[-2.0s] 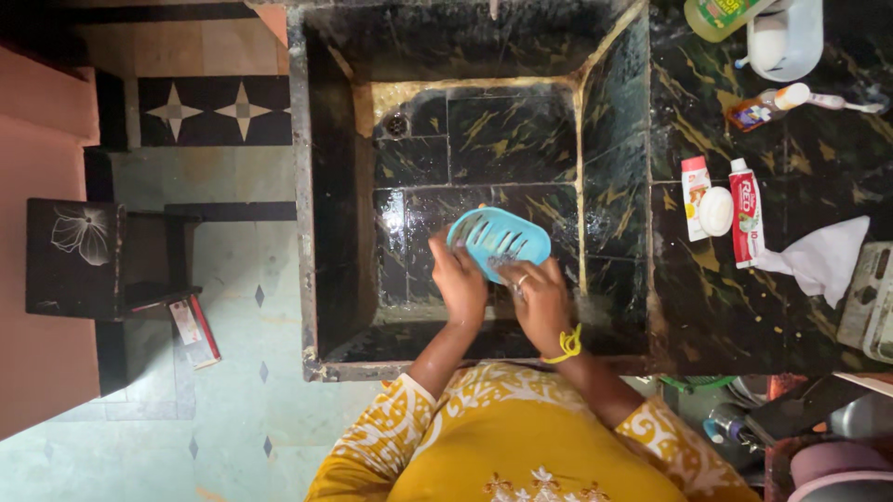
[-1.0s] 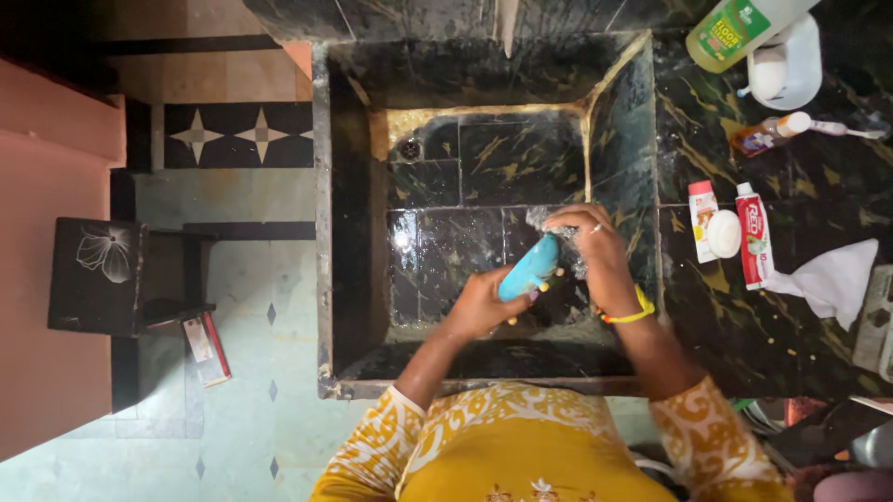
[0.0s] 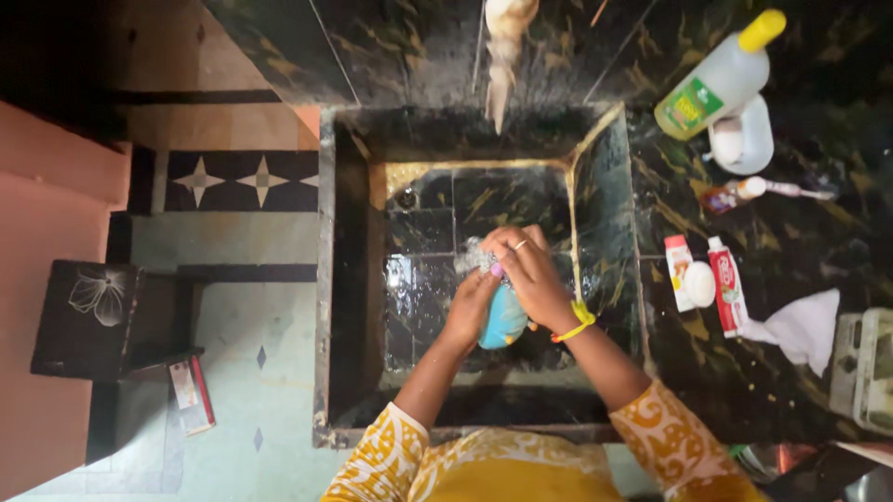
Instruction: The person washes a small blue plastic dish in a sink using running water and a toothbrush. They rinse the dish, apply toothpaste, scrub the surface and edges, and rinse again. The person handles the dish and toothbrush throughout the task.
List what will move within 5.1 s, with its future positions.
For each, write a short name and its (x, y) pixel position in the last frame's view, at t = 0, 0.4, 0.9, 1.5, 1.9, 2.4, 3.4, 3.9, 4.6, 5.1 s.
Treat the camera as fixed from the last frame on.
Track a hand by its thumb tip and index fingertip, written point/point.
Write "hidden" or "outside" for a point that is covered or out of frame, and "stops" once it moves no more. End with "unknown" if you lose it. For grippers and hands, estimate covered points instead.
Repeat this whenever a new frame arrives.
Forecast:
blue plastic soap dish: (504, 315) (498, 244) (496, 214) (492, 225) (483, 231) (467, 224) (472, 188) (493, 203) (473, 193) (476, 204)
steel wool scrubber: (477, 257) (476, 180) (475, 155) (469, 166) (464, 177) (457, 200) (502, 214) (524, 221) hidden hidden
left hand: (497, 269)/(509, 277) (491, 193)/(491, 216) (492, 175)/(492, 188) (490, 180)/(482, 205) (484, 201)/(483, 204) (461, 212)/(460, 209) (451, 194)/(447, 179) (470, 201)/(471, 192) (444, 212)/(444, 192) (444, 217)/(446, 201)
right hand: (499, 252)/(493, 244) (491, 76)/outside (494, 42)/outside (503, 37)/outside (482, 153)/(483, 130) (463, 186)/(462, 181) (501, 228)/(493, 214) (533, 219)/(537, 205) (469, 243)/(471, 237) (475, 253)/(466, 243)

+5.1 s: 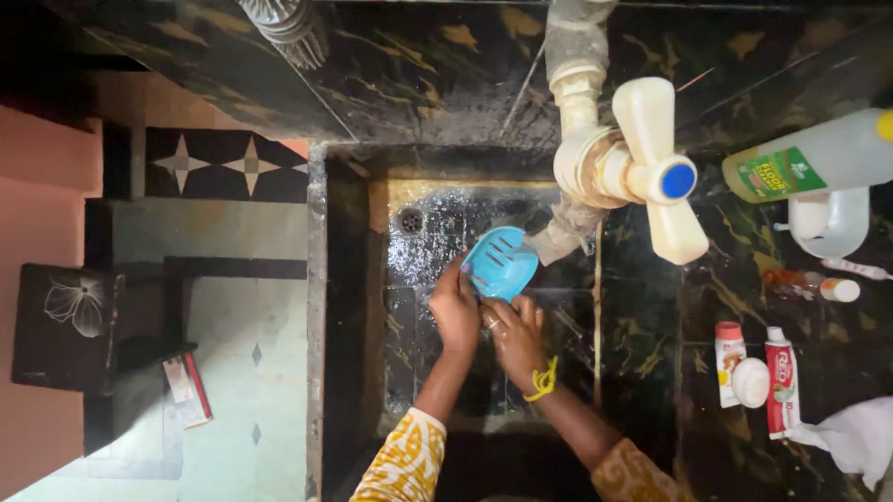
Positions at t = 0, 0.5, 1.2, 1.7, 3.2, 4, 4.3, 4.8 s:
blue plastic soap dish: (500, 264) (504, 283) (529, 288) (492, 266) (516, 265) (508, 277) (522, 271) (522, 285)
steel wool scrubber: hidden (513, 298) (502, 250) (494, 258) (490, 253) hidden hidden hidden
left hand: (462, 276)/(465, 257) (483, 267)/(485, 244) (476, 267)/(486, 262) (459, 255)/(459, 251) (470, 249)/(471, 247) (480, 270)/(464, 248) (493, 277)/(475, 245) (497, 278)/(504, 264)
right hand: (495, 317)/(485, 304) (511, 320)/(506, 310) (496, 279)/(501, 245) (507, 276)/(504, 264) (503, 274)/(488, 250) (522, 324)/(525, 295) (540, 267)/(543, 258) (547, 248)/(535, 226)

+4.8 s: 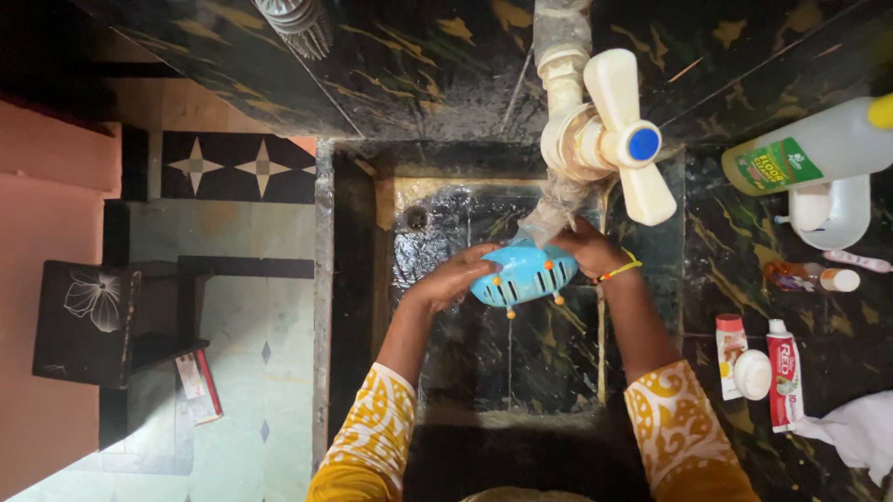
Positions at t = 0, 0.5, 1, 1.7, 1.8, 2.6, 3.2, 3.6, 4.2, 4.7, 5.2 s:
blue plastic soap dish: (523, 275) (519, 265) (495, 257) (502, 269) (501, 269) (500, 275) (502, 269) (506, 283) (505, 273) stops
steel wool scrubber: hidden hidden (536, 264) (526, 256) (521, 254) (532, 248) (523, 246) (524, 245) (524, 244) (532, 247) hidden
left hand: (499, 266)/(506, 254) (524, 272)/(520, 252) (498, 256)/(500, 253) (505, 265)/(508, 261) (506, 265)/(510, 263) (496, 279)/(502, 270) (506, 280)/(509, 272) (508, 288)/(511, 279) stops
right hand: (549, 239)/(538, 218) (537, 207)/(539, 202) (527, 265)/(529, 251) (536, 268)/(524, 253) (535, 268)/(521, 253) (531, 257)/(527, 252) (532, 262)/(524, 253) (553, 251)/(547, 246) (537, 255)/(529, 248) (539, 257)/(526, 248) (533, 257)/(516, 249)

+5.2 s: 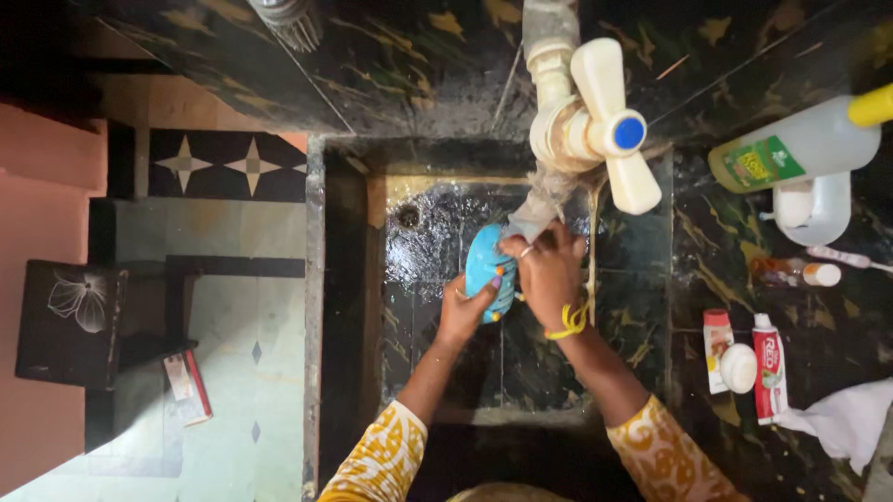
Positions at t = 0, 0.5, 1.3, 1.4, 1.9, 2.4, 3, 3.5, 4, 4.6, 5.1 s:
blue plastic soap dish: (490, 272) (492, 267) (512, 251) (514, 251) (505, 261) (513, 344) (539, 403) (540, 415) (537, 410) (536, 428) (527, 428)
steel wool scrubber: hidden hidden (677, 194) (712, 173) (634, 175) (583, 375) (567, 426) (557, 449) (564, 432) (564, 446) (557, 439)
white tap handle with blue cap: (625, 132) (625, 132) (625, 132) (616, 126) (551, 84) (518, 38) hidden hidden hidden hidden hidden
left hand: (496, 283)/(498, 280) (501, 283)/(500, 279) (522, 269)/(518, 265) (525, 268)/(522, 263) (511, 275)/(506, 258) (499, 361)/(493, 316) (547, 434)/(535, 401) (553, 448)/(541, 409) (550, 447)/(535, 408) (547, 460)/(540, 420) (537, 460)/(531, 420)
right hand: (523, 253)/(506, 246) (506, 263)/(491, 253) (640, 192)/(659, 162) (650, 178)/(693, 128) (525, 178)/(650, 119) (601, 363)/(589, 348) (563, 440)/(559, 430) (555, 465)/(547, 458) (552, 466)/(545, 458) (562, 461)/(551, 452) (551, 457)/(544, 445)

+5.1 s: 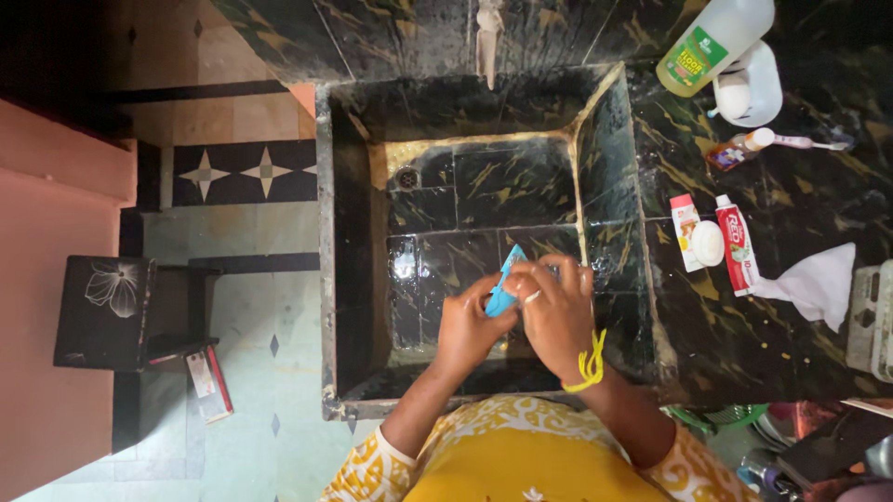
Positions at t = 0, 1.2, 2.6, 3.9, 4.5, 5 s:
blue plastic soap dish: (504, 280) (512, 300) (517, 318) (513, 301) stops
left hand: (515, 306)/(507, 274) (526, 333)/(512, 330) (523, 343)/(513, 319) (526, 330)/(522, 310) stops
right hand: (521, 284)/(514, 275) (535, 306)/(526, 296) (535, 300)/(526, 281) (540, 307)/(528, 297) (532, 308)/(526, 300) (531, 302)/(520, 294)

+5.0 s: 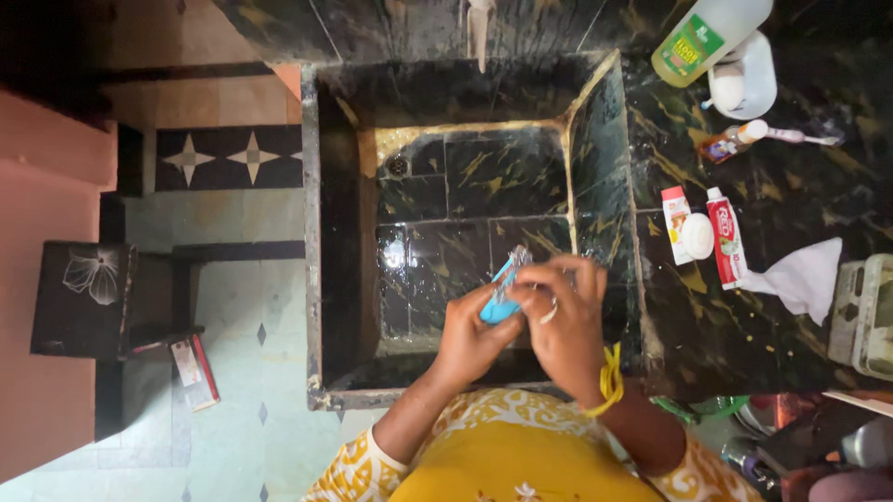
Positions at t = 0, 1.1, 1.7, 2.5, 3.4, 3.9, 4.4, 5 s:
blue plastic soap dish: (504, 291) (504, 271) (511, 270) (512, 276) (510, 269) (512, 268) (515, 264) (519, 275)
steel wool scrubber: (516, 268) (522, 251) (533, 248) (559, 258) (521, 297) (501, 316) (518, 284) (539, 244)
left hand: (521, 316)/(519, 295) (513, 322)/(521, 294) (522, 323)/(527, 299) (512, 335)/(517, 321) (510, 325)/(507, 272) (518, 326)/(518, 290) (511, 327)/(519, 279) (518, 330)/(516, 305)
right hand: (527, 292)/(517, 283) (514, 284)/(515, 275) (521, 293)/(509, 284) (539, 271)/(542, 234) (515, 305)/(511, 301) (519, 314)/(509, 300) (514, 312)/(508, 306) (545, 256)/(549, 253)

